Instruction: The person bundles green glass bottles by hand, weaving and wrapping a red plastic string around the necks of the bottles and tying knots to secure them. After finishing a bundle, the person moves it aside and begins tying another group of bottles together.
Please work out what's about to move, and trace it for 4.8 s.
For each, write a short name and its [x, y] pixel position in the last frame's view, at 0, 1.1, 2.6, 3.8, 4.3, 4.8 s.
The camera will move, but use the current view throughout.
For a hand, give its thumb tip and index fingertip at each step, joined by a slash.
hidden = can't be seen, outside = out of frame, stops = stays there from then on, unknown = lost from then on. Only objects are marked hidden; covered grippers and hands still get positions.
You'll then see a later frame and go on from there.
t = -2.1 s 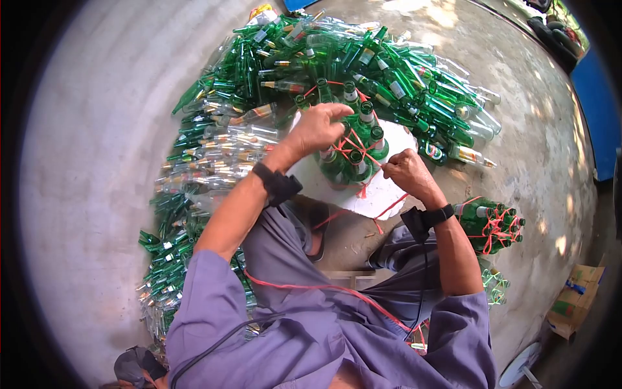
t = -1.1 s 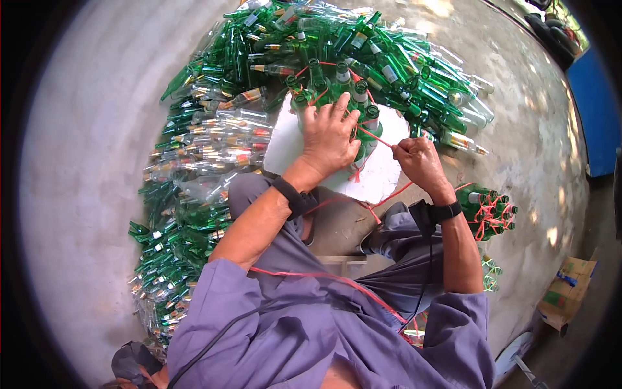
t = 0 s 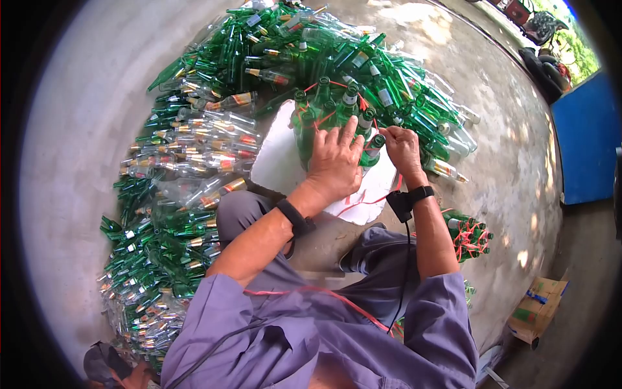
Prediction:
red plastic string: [383, 130] [384, 141] [381, 137] [354, 147] [347, 145] [346, 140]
left hand: [356, 167]/[359, 137] [332, 175]/[297, 142] [329, 216]/[327, 213] [298, 154]/[301, 127] [278, 127]/[277, 118] [324, 140]/[345, 129]
right hand: [382, 130]/[385, 136] [382, 141]/[383, 148] [381, 138]/[382, 148] [354, 148]/[358, 159] [349, 147]/[354, 157] [344, 141]/[348, 153]

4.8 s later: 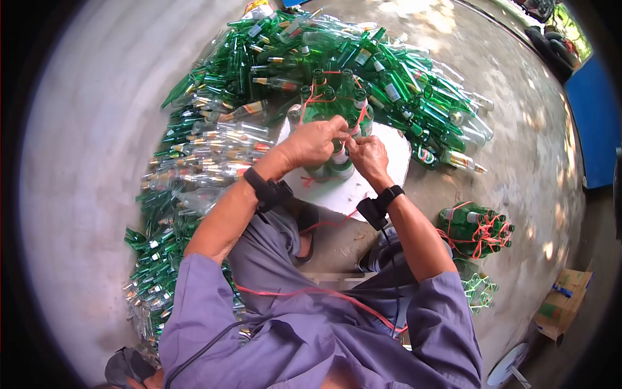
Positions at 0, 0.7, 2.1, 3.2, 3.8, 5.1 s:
red plastic string: [347, 139] [345, 141] [345, 144] [364, 145] [368, 144] [368, 120]
left hand: [323, 141]/[343, 129] [323, 141]/[340, 130] [313, 114]/[313, 113] [344, 155]/[343, 130] stops
right hand: [347, 140]/[353, 152] [343, 140]/[355, 155] [351, 148]/[359, 157] [367, 145]/[376, 153] [373, 144]/[383, 152] [365, 120]/[366, 122]

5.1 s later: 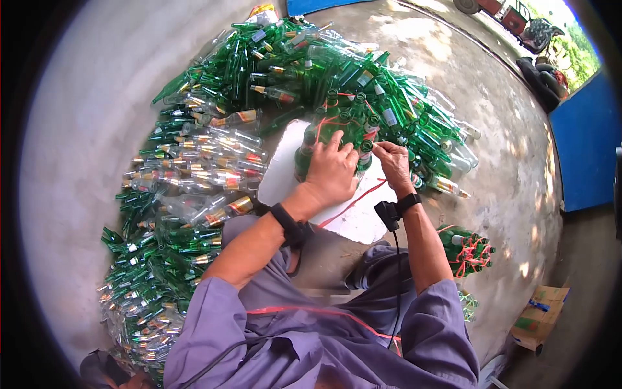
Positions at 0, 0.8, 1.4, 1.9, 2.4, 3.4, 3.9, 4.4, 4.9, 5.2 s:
red plastic string: [375, 146] [371, 142] [368, 138] [364, 139] [364, 136] [365, 137] [369, 145] [379, 146] [384, 145] [385, 147]
left hand: [353, 177]/[351, 154] [355, 146]/[358, 148] [353, 143]/[356, 137] [345, 133]/[345, 127] [334, 120]/[336, 115] [335, 111]/[339, 110] [353, 132]/[352, 114] [359, 159]/[373, 137] stops
right hand: [373, 145]/[372, 147] [364, 138]/[371, 147] [368, 140]/[375, 155] [368, 141]/[369, 149] [367, 139]/[363, 143] [368, 139]/[368, 148] [372, 146]/[375, 159] [381, 146]/[384, 152] [389, 146]/[391, 151] [390, 148]/[393, 153]

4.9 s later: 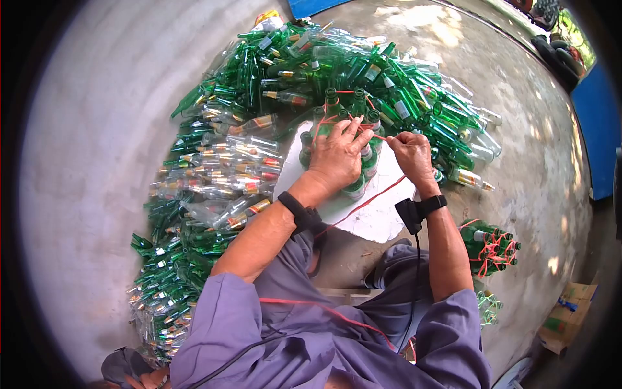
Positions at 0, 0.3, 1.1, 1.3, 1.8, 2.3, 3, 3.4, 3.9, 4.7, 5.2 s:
bundle of green glass bottles: [341, 143] [340, 142] [332, 134] [331, 130] [333, 131] [343, 161] [338, 163] stops
red plastic string: [385, 139] [386, 141] [375, 118] [371, 111] [380, 110] [384, 168] [368, 176] stops
left hand: [356, 155]/[368, 134] [356, 155]/[368, 134] [354, 152]/[364, 128] [355, 153]/[361, 126] [352, 156]/[359, 127] [316, 176]/[347, 165] [303, 162]/[309, 121] [305, 162]/[308, 128] [305, 162]/[312, 131] [307, 165]/[311, 131] [307, 165]/[306, 138]
right hand: [389, 140]/[394, 145] [390, 141]/[395, 147] [384, 117]/[389, 119] [373, 105]/[373, 107] [375, 109]/[376, 114] [381, 165]/[384, 176] [366, 174]/[368, 188] [365, 176]/[367, 185] [365, 175]/[366, 182] [370, 178]/[372, 177] [372, 175]/[373, 177]

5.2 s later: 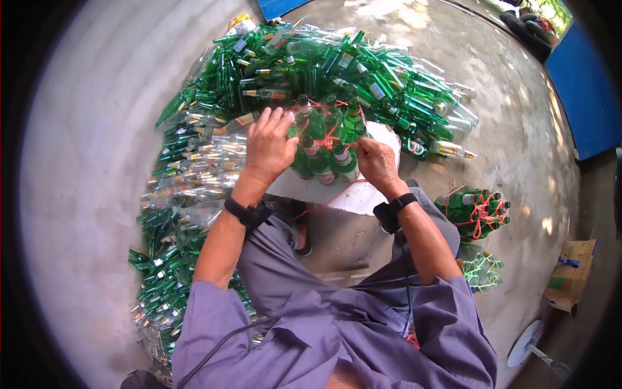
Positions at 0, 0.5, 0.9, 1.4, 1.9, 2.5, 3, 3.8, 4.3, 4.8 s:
bundle of green glass bottles: [324, 141] [336, 137] [347, 141] [338, 139] [337, 139] [331, 137] [332, 138] [331, 139] [331, 140] [325, 138]
red plastic string: [354, 145] [355, 145] [349, 146] [357, 146] [347, 144] [346, 140] [349, 146] [358, 151] [367, 152] [371, 141]
left hand: [294, 142]/[291, 118] [347, 147]/[355, 120] [349, 146]/[362, 120] [357, 141]/[371, 124] [320, 131]/[330, 124] [324, 113]/[328, 110] [322, 113]/[326, 110] [347, 156]/[344, 120] [346, 154]/[345, 125] [347, 156]/[346, 127]
right hand: [355, 145]/[356, 147] [353, 144]/[352, 151] [351, 147]/[355, 153] [349, 145]/[352, 158] [350, 145]/[355, 158] [352, 142]/[354, 154] [354, 148]/[355, 157] [363, 153]/[366, 160] [370, 152]/[374, 159] [376, 142]/[385, 149]

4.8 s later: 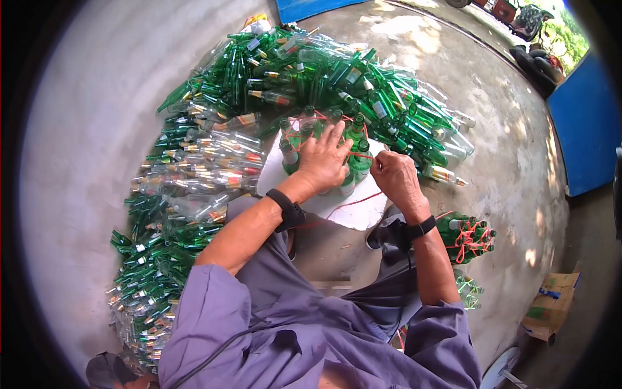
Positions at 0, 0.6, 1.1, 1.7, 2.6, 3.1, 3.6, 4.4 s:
red plastic string: [370, 158] [369, 135] [367, 141] [356, 163] [356, 159] stops
left hand: [345, 169]/[348, 141] [345, 169]/[348, 139] [309, 173]/[281, 145] [308, 133]/[290, 107] [342, 157]/[360, 140] [343, 158]/[364, 137] [330, 146]/[338, 134] [327, 128]/[332, 128]
right hand: [375, 160]/[383, 167] [367, 136]/[368, 139] [365, 140]/[362, 142] [355, 162]/[359, 173] [356, 156]/[359, 166] stops

